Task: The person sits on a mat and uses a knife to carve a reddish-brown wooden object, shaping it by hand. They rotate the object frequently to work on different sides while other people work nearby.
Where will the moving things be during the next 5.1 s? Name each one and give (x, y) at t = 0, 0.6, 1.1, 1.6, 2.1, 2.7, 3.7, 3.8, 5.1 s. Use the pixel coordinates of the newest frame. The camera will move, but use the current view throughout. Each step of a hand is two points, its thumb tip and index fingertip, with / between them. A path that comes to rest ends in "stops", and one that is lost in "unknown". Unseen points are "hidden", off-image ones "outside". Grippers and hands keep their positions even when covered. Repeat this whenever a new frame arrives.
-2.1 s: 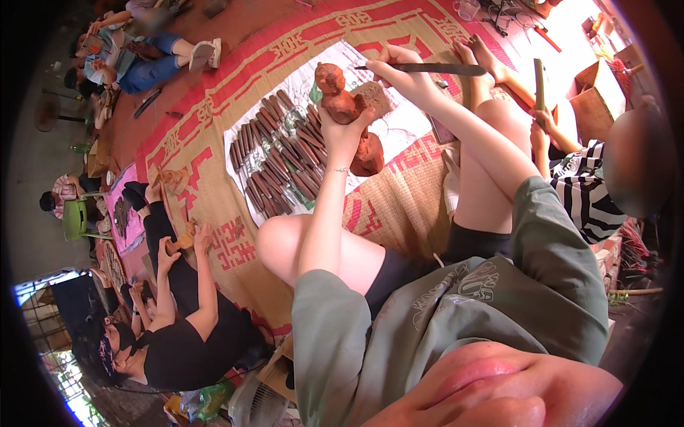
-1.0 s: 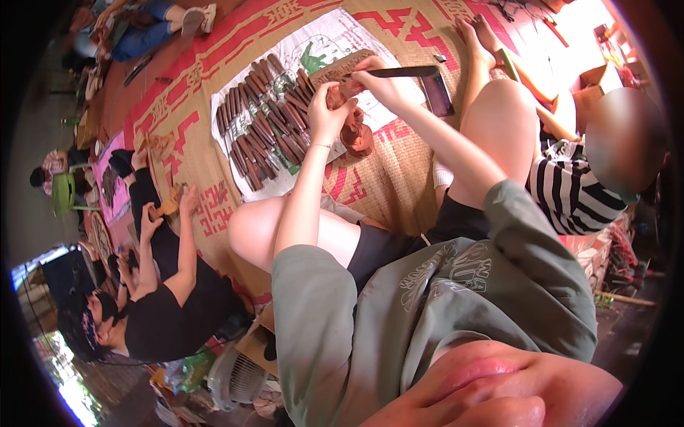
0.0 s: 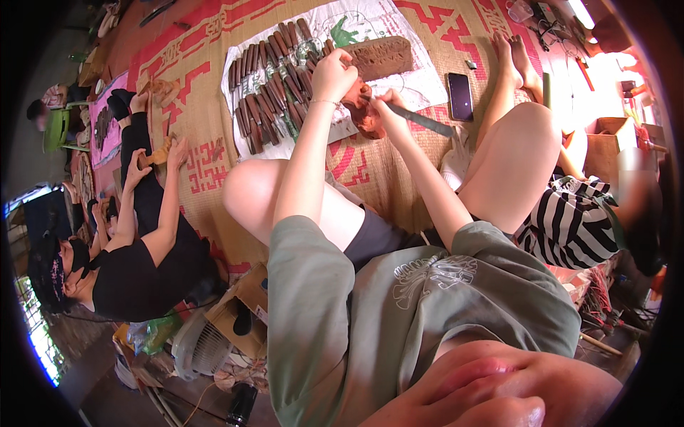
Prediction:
reddish-brown wooden statue: (360, 104) (357, 99) (368, 79) (341, 48) (327, 34) (334, 44) (348, 34) (349, 34) (352, 40)
long dark carving knife: (411, 116) (413, 105) (454, 36) (445, 43) (454, 56) (472, 27) (439, 25) (440, 26) (443, 37)
left hand: (352, 69)/(349, 61) (347, 67)/(336, 53) (372, 62)/(362, 50) (258, 18)/(262, 6) (259, 20)/outside (263, 16)/outside outside outside outside
right hand: (374, 102)/(381, 105) (376, 88)/(382, 90) (412, 14)/(409, 12) (403, 23)/(390, 25) (403, 33)/(394, 35) outside (357, 13)/(365, 17) (358, 11)/(366, 16) (371, 13)/(377, 21)

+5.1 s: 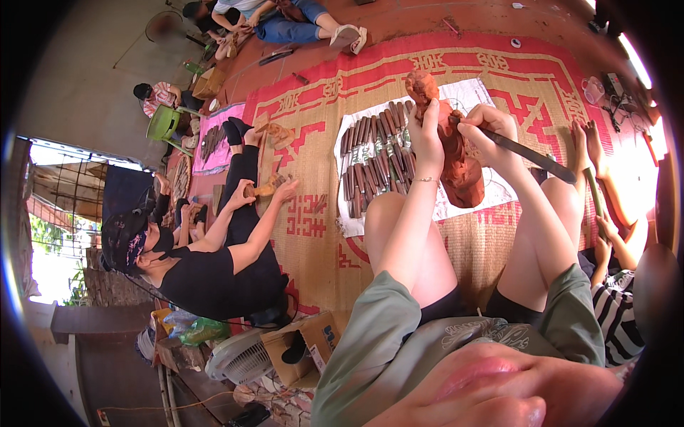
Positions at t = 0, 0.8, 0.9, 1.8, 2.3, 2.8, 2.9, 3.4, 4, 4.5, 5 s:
left hand: (430, 103)/(438, 100) (424, 101)/(438, 99) (421, 101)/(436, 101) (401, 101)/(425, 95) (399, 98)/(426, 93) (390, 98)/(423, 94) (397, 99)/(428, 97) (402, 101)/(431, 99) (403, 100)/(437, 99) (393, 100)/(418, 92) (412, 98)/(440, 94)
right hand: (464, 125)/(468, 131) (463, 124)/(467, 130) (460, 127)/(465, 133) (457, 132)/(462, 134) (459, 135)/(463, 138) (458, 133)/(463, 135) (456, 129)/(460, 131) (455, 126)/(462, 129) (458, 124)/(467, 131) (457, 137)/(467, 144) (460, 124)/(472, 130)

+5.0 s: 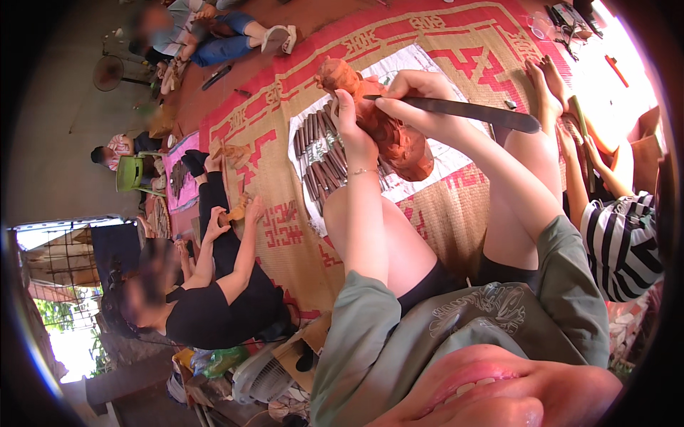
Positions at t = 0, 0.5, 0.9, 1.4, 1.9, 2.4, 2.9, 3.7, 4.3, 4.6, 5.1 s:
long dark carving knife: (454, 109) (455, 121) (452, 130) (452, 122) (453, 116) (449, 118) (447, 118) (460, 113) (457, 119) (452, 121) (446, 113)
left hand: (328, 92)/(362, 76) (324, 93)/(360, 80) (327, 92)/(367, 81) (339, 87)/(374, 81) (314, 95)/(350, 85) (312, 96)/(351, 81) (323, 91)/(364, 77) (327, 94)/(367, 80) (322, 96)/(355, 85) (323, 97)/(351, 86) (331, 94)/(358, 82)
right hand: (385, 103)/(400, 106) (386, 115)/(400, 116) (388, 124)/(399, 125) (389, 113)/(396, 113) (386, 133)/(396, 131) (382, 112)/(392, 114) (384, 109)/(395, 110) (390, 112)/(403, 115) (388, 113)/(397, 118) (386, 114)/(397, 118) (384, 104)/(396, 108)

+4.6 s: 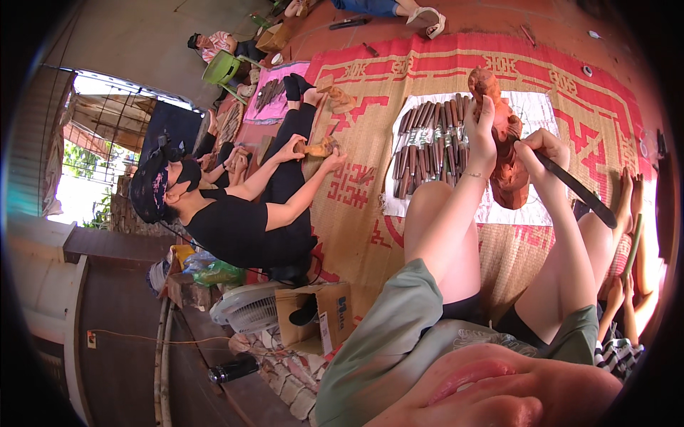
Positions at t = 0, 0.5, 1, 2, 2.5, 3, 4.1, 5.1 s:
left hand: (479, 94)/(500, 99) (485, 96)/(506, 100) (471, 94)/(498, 98) (465, 94)/(497, 100) (464, 91)/(492, 90) (468, 93)/(497, 95) (467, 96)/(501, 98) (474, 95)/(503, 96)

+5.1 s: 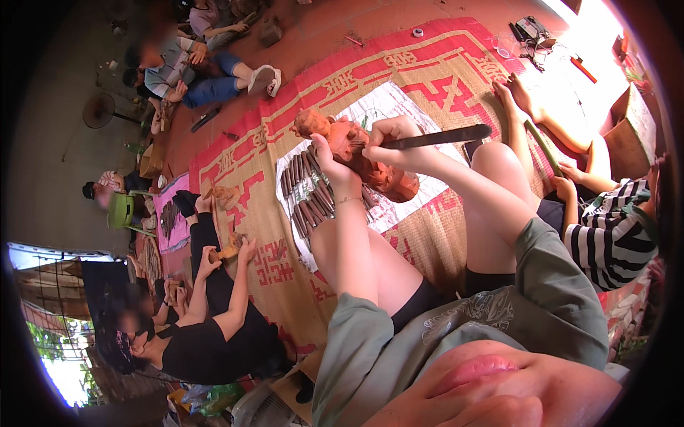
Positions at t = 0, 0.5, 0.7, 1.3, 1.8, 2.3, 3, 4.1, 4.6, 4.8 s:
reddish-brown wooden statue: (358, 155) (352, 155) (354, 156) (351, 160) (345, 161) (345, 160) (347, 163) (330, 174) (281, 199) (270, 213)
long dark carving knife: (430, 139) (422, 145) (420, 144) (419, 140) (418, 150) (420, 149) (413, 146) (430, 113) (455, 90) (451, 96)
left hand: (306, 137)/(334, 119) (302, 137)/(327, 118) (300, 138)/(326, 119) (299, 143)/(329, 122) (292, 145)/(317, 124) (299, 142)/(318, 122) (299, 146)/(329, 127) (270, 166)/(293, 140) (220, 202)/(230, 183) (216, 206)/(220, 195)
right hand: (369, 152)/(383, 153) (361, 146)/(375, 149) (364, 149)/(377, 152) (361, 141)/(372, 145) (361, 157)/(375, 157) (360, 154)/(374, 155) (356, 148)/(369, 151) (372, 133)/(386, 133) (403, 101)/(411, 100) (404, 109)/(410, 107)

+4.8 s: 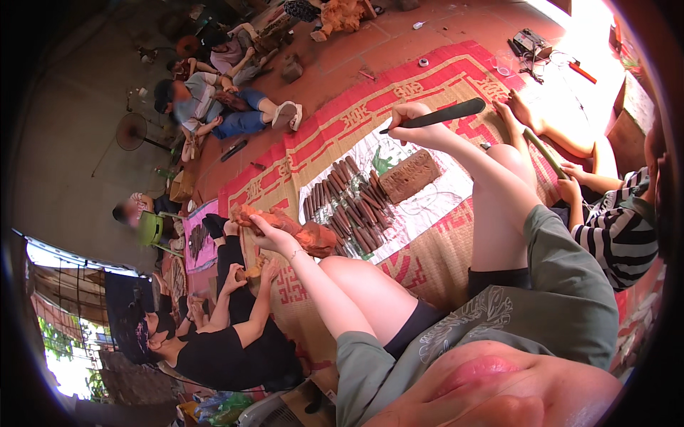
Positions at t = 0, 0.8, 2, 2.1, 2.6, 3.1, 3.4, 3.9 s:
reddish-brown wooden statue: (289, 230) (344, 211) (327, 193) (326, 193) (326, 186) (336, 183) (344, 178) (347, 182)
long dark carving knife: (434, 117) (434, 152) (414, 137) (414, 138) (413, 131) (422, 122) (431, 117) (435, 120)
left hand: (242, 220)/(246, 213) (287, 205)/(313, 173) (276, 227)/(279, 196) (275, 227)/(277, 196) (274, 207)/(277, 191) (268, 209)/(279, 195) (275, 204)/(281, 199) (275, 206)/(283, 205)
right hand: (394, 134)/(400, 132) (388, 177)/(386, 167) (376, 152)/(367, 155) (375, 152)/(365, 155) (373, 142)/(360, 146) (381, 132)/(373, 136) (389, 128)/(381, 132) (395, 131)/(386, 134)

